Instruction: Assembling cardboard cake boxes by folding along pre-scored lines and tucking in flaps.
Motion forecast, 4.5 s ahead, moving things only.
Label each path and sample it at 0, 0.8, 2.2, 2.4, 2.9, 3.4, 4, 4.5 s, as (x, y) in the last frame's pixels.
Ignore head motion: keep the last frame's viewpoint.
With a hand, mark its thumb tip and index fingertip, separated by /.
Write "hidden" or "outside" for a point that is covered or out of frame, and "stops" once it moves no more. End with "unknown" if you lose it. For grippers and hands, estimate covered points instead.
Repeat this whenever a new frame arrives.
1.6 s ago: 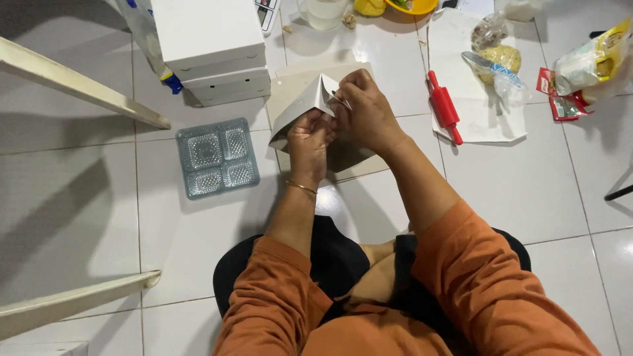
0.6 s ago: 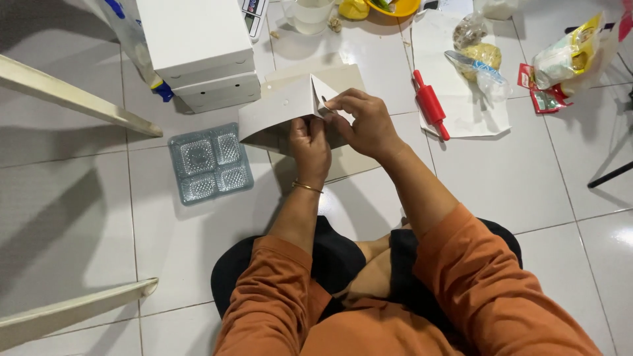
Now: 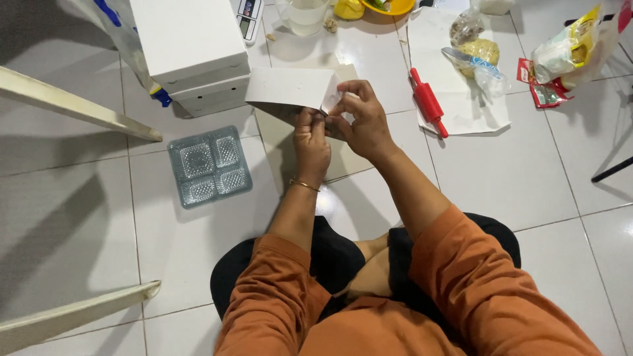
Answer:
open cardboard cake box: (297, 102) (331, 127) (309, 135) (309, 131) (307, 129) (302, 132) (298, 124) (304, 124)
stack of large flat cardboard blanks: (312, 129) (312, 129) (312, 129) (312, 129) (312, 129) (323, 106) (320, 102) (321, 95)
left hand: (320, 115)/(327, 113) (337, 110)/(332, 93) (293, 168)/(275, 154) (295, 166)/(275, 149) (295, 159)/(269, 153) (299, 169)/(270, 161) (294, 173)/(273, 165) (291, 170)/(270, 161)
right hand: (330, 115)/(334, 114) (342, 152)/(371, 115) (352, 151)/(351, 136) (348, 148)/(347, 134) (355, 121)/(368, 114) (358, 99)/(354, 108) stops

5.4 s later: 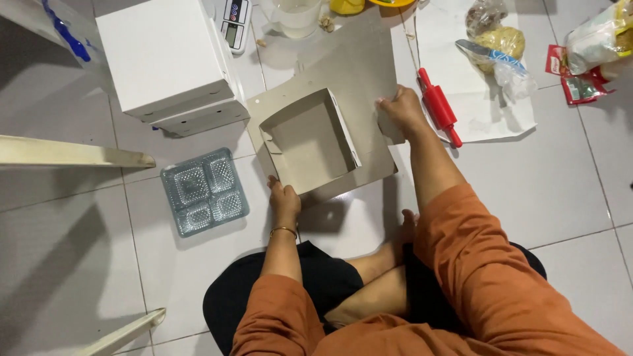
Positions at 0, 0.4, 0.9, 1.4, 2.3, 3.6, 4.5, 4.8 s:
open cardboard cake box: (309, 141) (306, 147) (288, 131) (310, 145) (321, 177) (297, 110) stops
small scored cardboard lid blank: (361, 64) (383, 42) (353, 115) (326, 128) (330, 169) (318, 169) (323, 166) (326, 161)
left hand: (288, 191)/(275, 179) (279, 190)/(284, 189) (282, 183)/(271, 171) (286, 187)/(279, 172) (281, 195)/(282, 181) (317, 213)/(289, 177) (296, 198)/(276, 178) (282, 186)/(272, 176)
right hand: (377, 102)/(385, 90) (417, 72)/(415, 67) (373, 137)/(379, 129) (362, 153)/(384, 128) (366, 181)/(394, 159) (327, 188)/(328, 166) (337, 218)/(330, 187) (321, 210)/(320, 188)

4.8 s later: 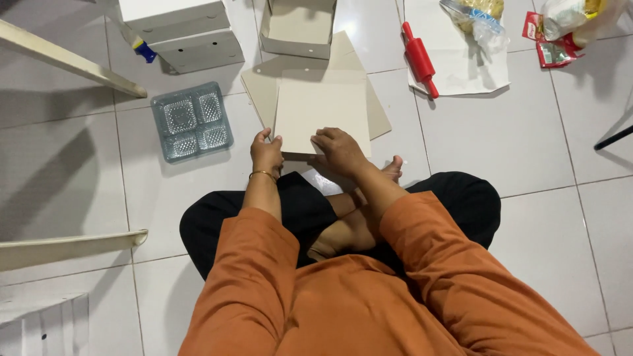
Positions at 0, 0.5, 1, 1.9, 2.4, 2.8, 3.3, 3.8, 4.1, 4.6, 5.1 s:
small scored cardboard lid blank: (320, 115) (318, 118) (319, 123) (320, 114) (314, 104) (314, 102) (317, 104) (316, 104) (314, 108) (315, 107) (320, 109)
left hand: (278, 138)/(269, 130) (303, 161)/(308, 149) (306, 173)/(306, 153) (302, 158)/(304, 161) (288, 149)/(290, 151) (296, 149)/(296, 151) (298, 147)/(290, 147) (298, 146)/(284, 145) (296, 150)/(282, 145) (289, 154)/(273, 149) (291, 159)/(277, 153)
right hand: (313, 158)/(313, 137) (316, 158)/(312, 147) (325, 170)/(320, 150) (320, 161)/(321, 151) (335, 143)/(333, 142) (335, 143)/(335, 143) (337, 140)/(341, 139) (304, 166)/(304, 152) (303, 174)/(310, 149) (331, 162)/(340, 141) (300, 176)/(302, 151)

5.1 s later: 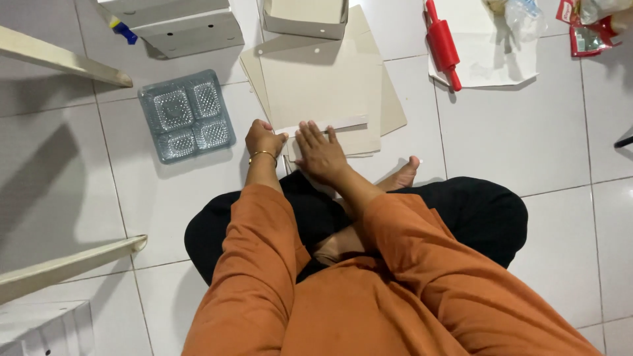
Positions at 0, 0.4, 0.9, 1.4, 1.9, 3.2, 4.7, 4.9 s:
small scored cardboard lid blank: (319, 83) (318, 83) (314, 85) (286, 90) (290, 53) (316, 95) stops
left hand: (286, 138)/(271, 132) (283, 138)/(269, 132) (281, 138)/(266, 132) (323, 88)/(305, 85) (287, 84)/(291, 70) (301, 142)/(299, 141) (292, 141)/(277, 134) (289, 143)/(276, 136)
right hand: (296, 160)/(299, 132) (311, 157)/(316, 128) (343, 133)/(350, 127) (315, 131)/(319, 135) (324, 129)/(331, 107) (332, 134)/(335, 137) (320, 163)/(331, 132) (325, 162)/(338, 132)

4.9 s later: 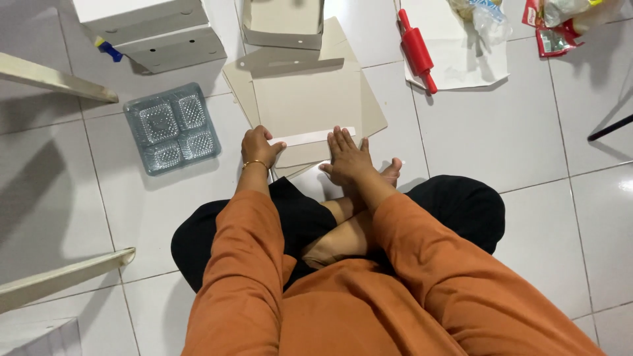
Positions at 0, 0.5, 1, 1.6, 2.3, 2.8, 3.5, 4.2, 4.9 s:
small scored cardboard lid blank: (307, 103) (302, 102) (293, 103) (307, 101) (306, 101) (302, 95) (301, 98) (297, 86) (314, 81)
left hand: (283, 148)/(270, 142) (268, 149)/(266, 140) (300, 130)/(306, 127) (299, 153)/(298, 131) (292, 148)/(286, 146) (293, 142)/(279, 135) (280, 146)/(269, 138) (305, 120)/(279, 110) (278, 110)/(280, 113)
right hand: (319, 165)/(330, 136) (346, 143)/(344, 127) (319, 138)/(313, 114) (323, 128)/(329, 133) (331, 138)/(334, 139) (314, 139)/(317, 133) (319, 160)/(327, 134) (331, 127)/(333, 128) (349, 74)/(353, 78)

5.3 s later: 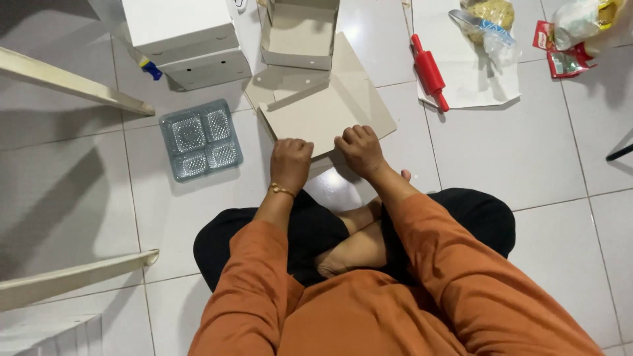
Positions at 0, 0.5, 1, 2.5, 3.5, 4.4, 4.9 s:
small scored cardboard lid blank: (315, 117) (321, 126) (318, 123) (322, 121) (317, 89) (324, 110) (323, 126)
left hand: (306, 151)/(310, 151) (305, 165)/(305, 167) (310, 163)/(306, 163) (294, 164)/(293, 159) (303, 74)/(270, 27) (300, 81)/(300, 82) (279, 89)/(278, 91)
right hand: (337, 139)/(341, 143) (335, 166)/(337, 164) (340, 156)/(344, 158) (343, 143)/(349, 148) (331, 71)/(331, 64) (323, 87)/(331, 84) (350, 99)/(359, 96)

